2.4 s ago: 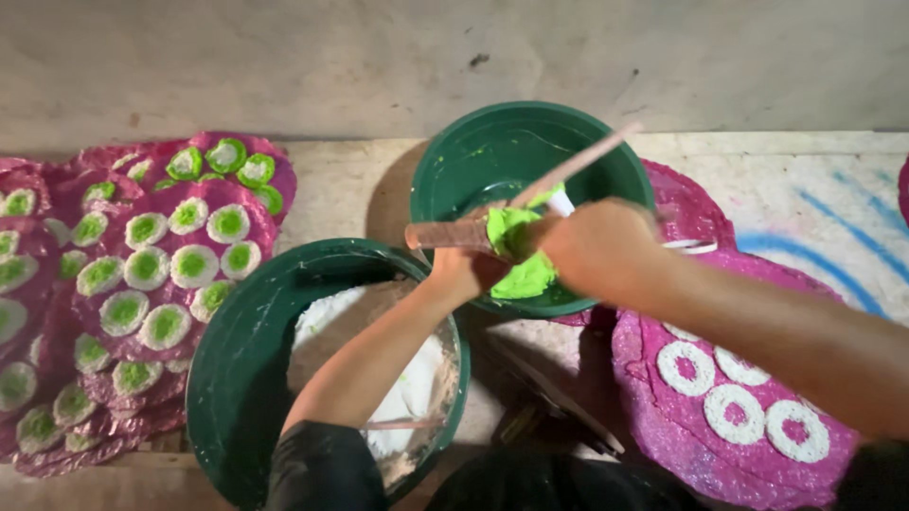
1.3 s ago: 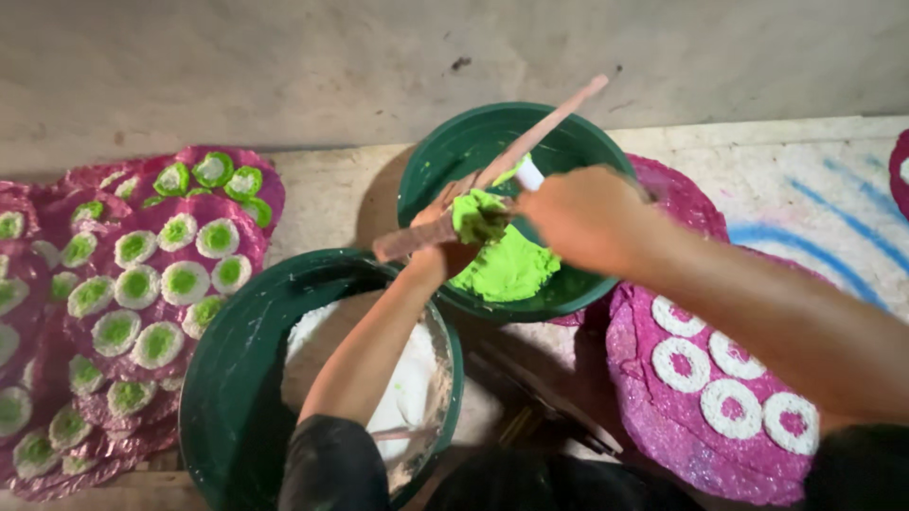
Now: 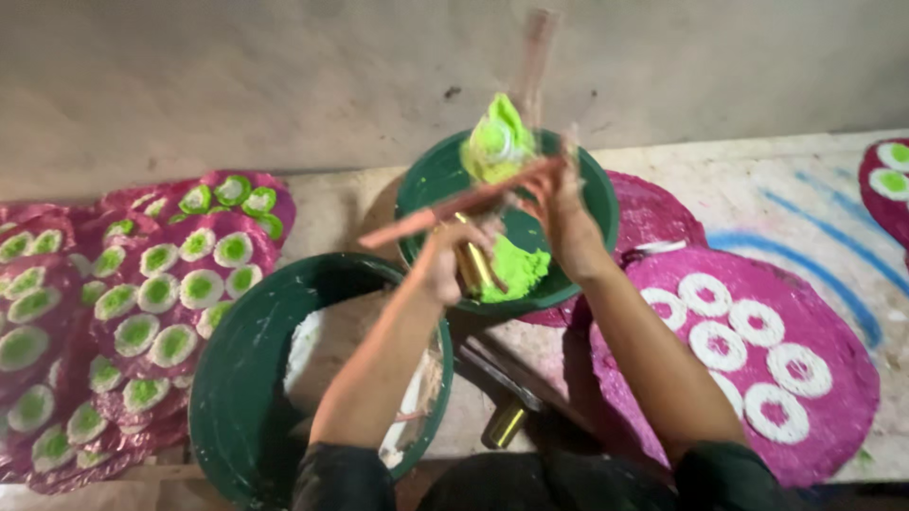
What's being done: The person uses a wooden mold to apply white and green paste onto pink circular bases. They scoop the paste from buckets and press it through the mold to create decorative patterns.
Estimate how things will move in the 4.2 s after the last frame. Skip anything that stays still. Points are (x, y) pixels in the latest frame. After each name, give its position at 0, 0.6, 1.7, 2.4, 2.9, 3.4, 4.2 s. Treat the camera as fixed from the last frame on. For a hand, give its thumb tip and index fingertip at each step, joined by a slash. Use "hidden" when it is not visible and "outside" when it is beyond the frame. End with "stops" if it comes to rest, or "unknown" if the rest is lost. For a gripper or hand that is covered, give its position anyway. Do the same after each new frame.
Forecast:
wooden press mold with brass nozzle (green paste): (483, 192) (588, 399) (644, 364) (671, 375) (680, 395) (707, 352) (685, 334)
left hand: (484, 239)/(492, 219) (593, 414)/(602, 388) (527, 295)/(551, 307) (563, 301)/(579, 311) (573, 314)/(595, 329) (605, 278)/(621, 286) (567, 249)/(615, 264)
right hand: (561, 187)/(565, 143) (651, 456)/(639, 427) (696, 369)/(707, 422) (731, 393)/(705, 433) (735, 408)/(753, 470) (786, 379)/(814, 444) (743, 355)/(752, 410)

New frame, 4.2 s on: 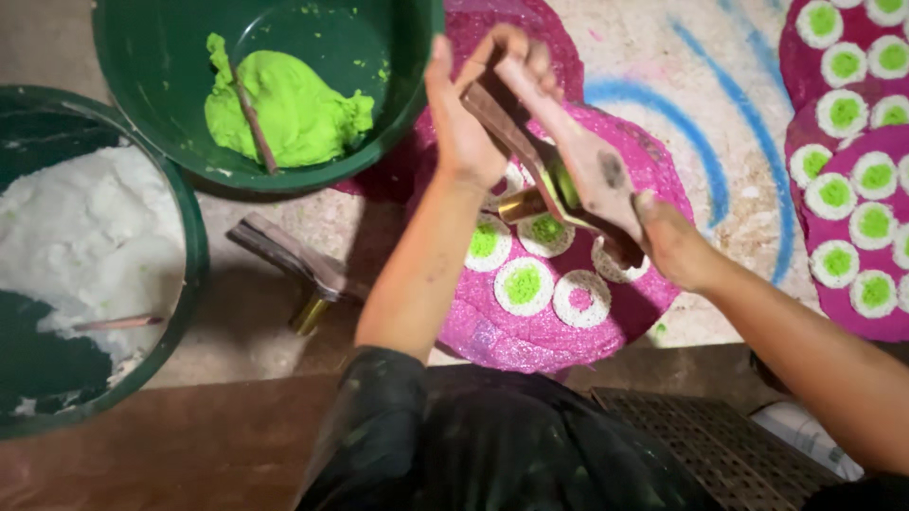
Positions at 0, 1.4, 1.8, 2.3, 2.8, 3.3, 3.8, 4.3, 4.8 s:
wooden press mold with brass nozzle (green paste): (582, 173) (533, 226) (530, 225) (548, 173) (528, 165) (590, 149) (577, 137) (637, 145) (633, 133)
left hand: (438, 47)/(505, 75) (394, 151)/(425, 179) (399, 152)/(423, 178) (414, 79)/(447, 110) (404, 81)/(433, 110) (479, 53)/(502, 82) (476, 43)/(499, 73) (538, 43)/(551, 73) (536, 13)/(567, 50)
right hand: (638, 194)/(632, 248) (587, 228)/(598, 275) (571, 233)/(583, 264) (609, 183)/(615, 229) (574, 177)/(581, 205) (642, 161)/(646, 196) (620, 155)/(620, 172) (682, 164)/(678, 182) (679, 154)/(674, 178)

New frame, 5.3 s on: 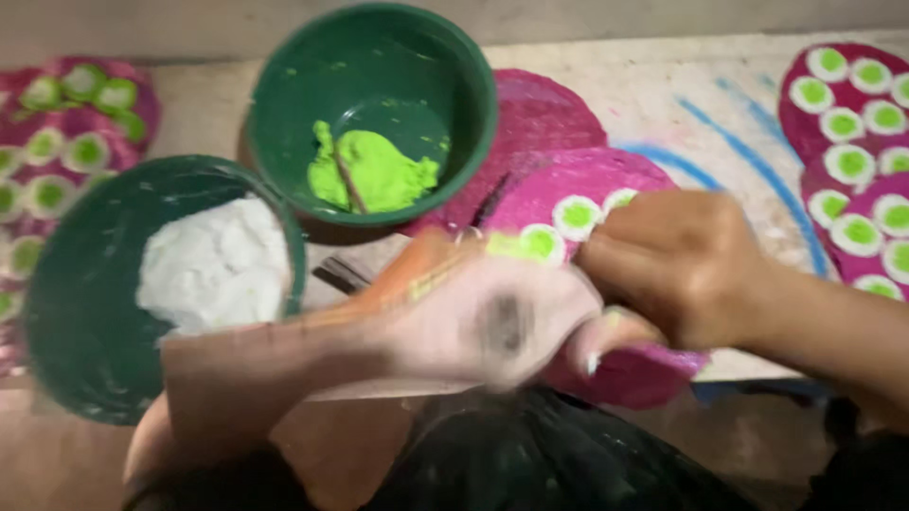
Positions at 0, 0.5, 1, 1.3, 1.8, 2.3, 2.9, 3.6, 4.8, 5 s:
wooden press mold with brass nozzle (green paste): (454, 326) (352, 445) (275, 212) (260, 93) (265, 101) (268, 80) (337, 117) (348, 101) (286, 11) (349, 47)
wooden scooping stick: (348, 179) (348, 179) (364, 171) (372, 167) (372, 138) (409, 184) (406, 100) (410, 92) (417, 144) (382, 169)
lump of green paste: (372, 173) (372, 173) (372, 173) (370, 163) (375, 171) (367, 152) (392, 168) stops
left hand: (555, 334)/(563, 354) (353, 441)/(377, 409) (288, 254)/(316, 233) (306, 113)/(306, 102) (319, 119)/(296, 99) (312, 94)/(301, 79) (377, 136)/(370, 116) (388, 117)/(381, 84) (321, 50)/(308, 49) (368, 99)/(376, 86)
right hand: (572, 358)/(607, 271) (408, 448)/(444, 418) (395, 103)/(373, 91) (365, 152)/(373, 138) (394, 150)/(390, 150) (418, 196)/(412, 193) (390, 136)/(386, 126) (381, 125)/(381, 120) (439, 167)/(426, 153) (426, 103)/(435, 46)

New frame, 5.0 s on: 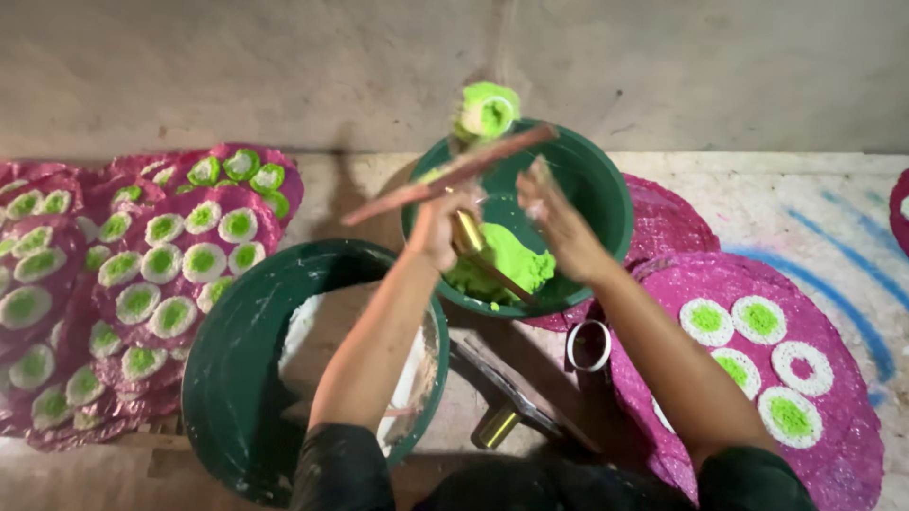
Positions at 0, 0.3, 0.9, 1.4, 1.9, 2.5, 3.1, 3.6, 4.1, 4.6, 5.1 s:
wooden press mold with brass nozzle (green paste): (462, 163) (605, 260) (700, 417) (873, 386) (808, 357) (765, 272) (618, 196) (640, 203) stops
pink round mat with eight dough rings: (739, 376) (739, 376) (739, 376) (739, 376) (739, 376) (739, 376) (739, 376) (739, 376) (739, 376) (739, 376) (727, 399)
left hand: (467, 202)/(474, 190) (566, 311)/(588, 276) (663, 436)/(679, 397) (739, 248)/(825, 259) (696, 249)/(718, 276) (626, 175)/(659, 163) (508, 415)/(512, 410) (592, 415)/(578, 377) (579, 408)/(557, 371) (579, 433)/(566, 396) (598, 402)/(587, 397)
right hand: (527, 210)/(535, 159) (737, 201)/(733, 120) (730, 506)/(720, 386) outside/(863, 469) (847, 388)/(847, 443) (819, 309)/(798, 352) (639, 221)/(664, 205) (810, 319)/(837, 298) (834, 410)/(834, 394) (850, 416)/(877, 395) (782, 328)/(794, 325)

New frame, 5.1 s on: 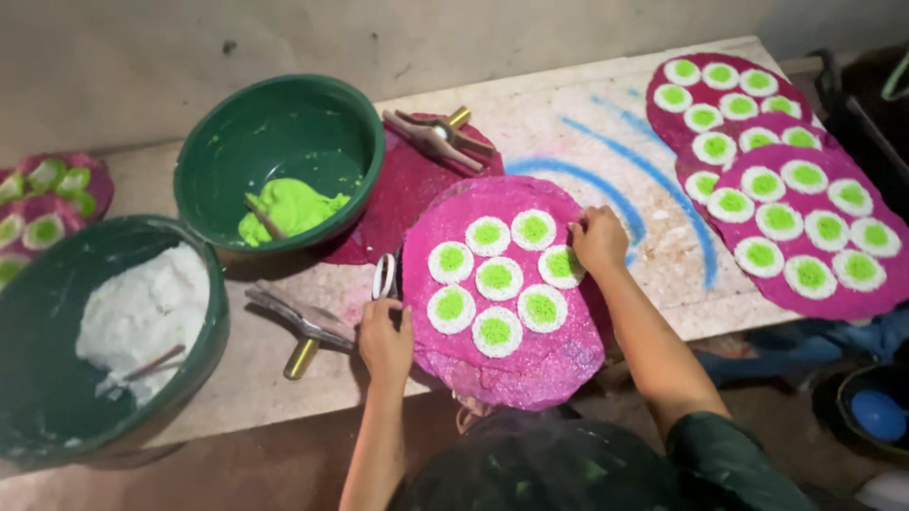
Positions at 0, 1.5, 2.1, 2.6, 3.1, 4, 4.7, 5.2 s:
pink round mat with eight dough rings: (498, 280) (543, 217) (664, 143) (660, 128) stops
white plastic ring: (385, 277) (385, 277) (385, 277) (385, 277) (385, 277) (385, 277) (413, 287) (381, 293)
left hand: (407, 309)/(398, 306) (478, 197)/(476, 190) (602, 136)/(591, 112) (415, 375)/(382, 380) (441, 363)/(401, 355) (427, 326)/(412, 316) (417, 300)/(406, 289) (399, 302)/(392, 300)
right hand: (569, 226)/(578, 221) (649, 157)/(653, 156) (784, 98)/(801, 75) (609, 263)/(602, 227) (542, 249)/(539, 216) (525, 229)/(537, 218) (590, 221)/(598, 188) (551, 326)/(536, 287)

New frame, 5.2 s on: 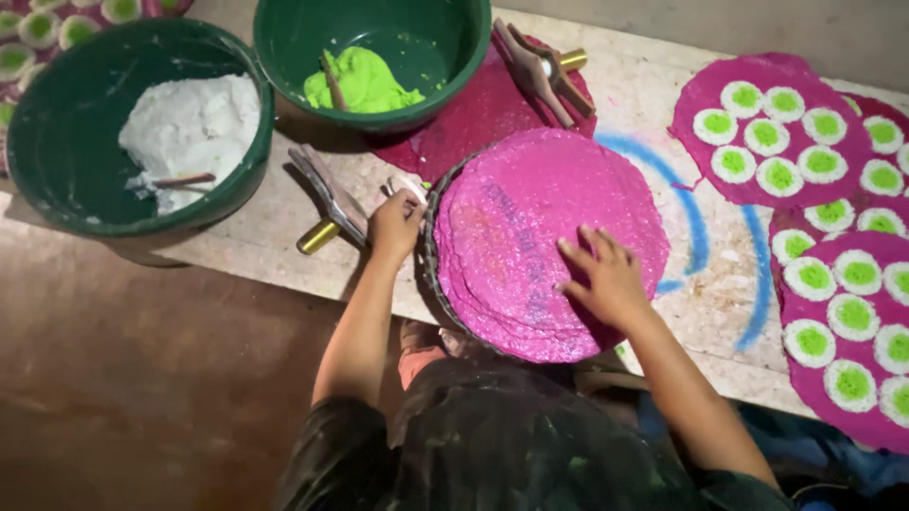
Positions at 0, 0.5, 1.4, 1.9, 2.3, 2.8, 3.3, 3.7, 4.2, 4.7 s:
wooden press mold with brass nozzle (green paste): (543, 71) (537, 59) (516, 164) (483, 159) (503, 154) (496, 163) (608, 121) (696, 155) (573, 71) (504, 56)
wooden press mold with brass nozzle (white paste): (334, 206) (334, 206) (334, 206) (334, 206) (334, 206) (334, 206) (334, 206) (334, 206) (334, 206) (343, 224)
stack of plain pink round mats: (551, 244) (554, 219) stops
white plastic ring: (408, 190) (507, 225) (436, 124) (436, 124) (436, 124) (436, 124) (476, 173) (526, 155) (529, 167) (529, 167)
left hand: (422, 206)/(416, 201) (487, 252)/(496, 244) (402, 73)/(446, 84) (387, 104)/(414, 123) (417, 99)/(436, 121) (418, 113)/(433, 133) (499, 230)/(477, 158) (540, 192)/(514, 116) (418, 197)/(408, 159) (343, 247)/(332, 230)
right hand: (564, 284)/(566, 241) (556, 120)/(579, 78) (581, 195)/(563, 240) (518, 175)/(533, 214) (536, 171)/(555, 195) (531, 183)/(546, 215) (670, 164)/(633, 198) (731, 239)/(668, 251) (592, 146)/(577, 165) (495, 88)/(516, 86)

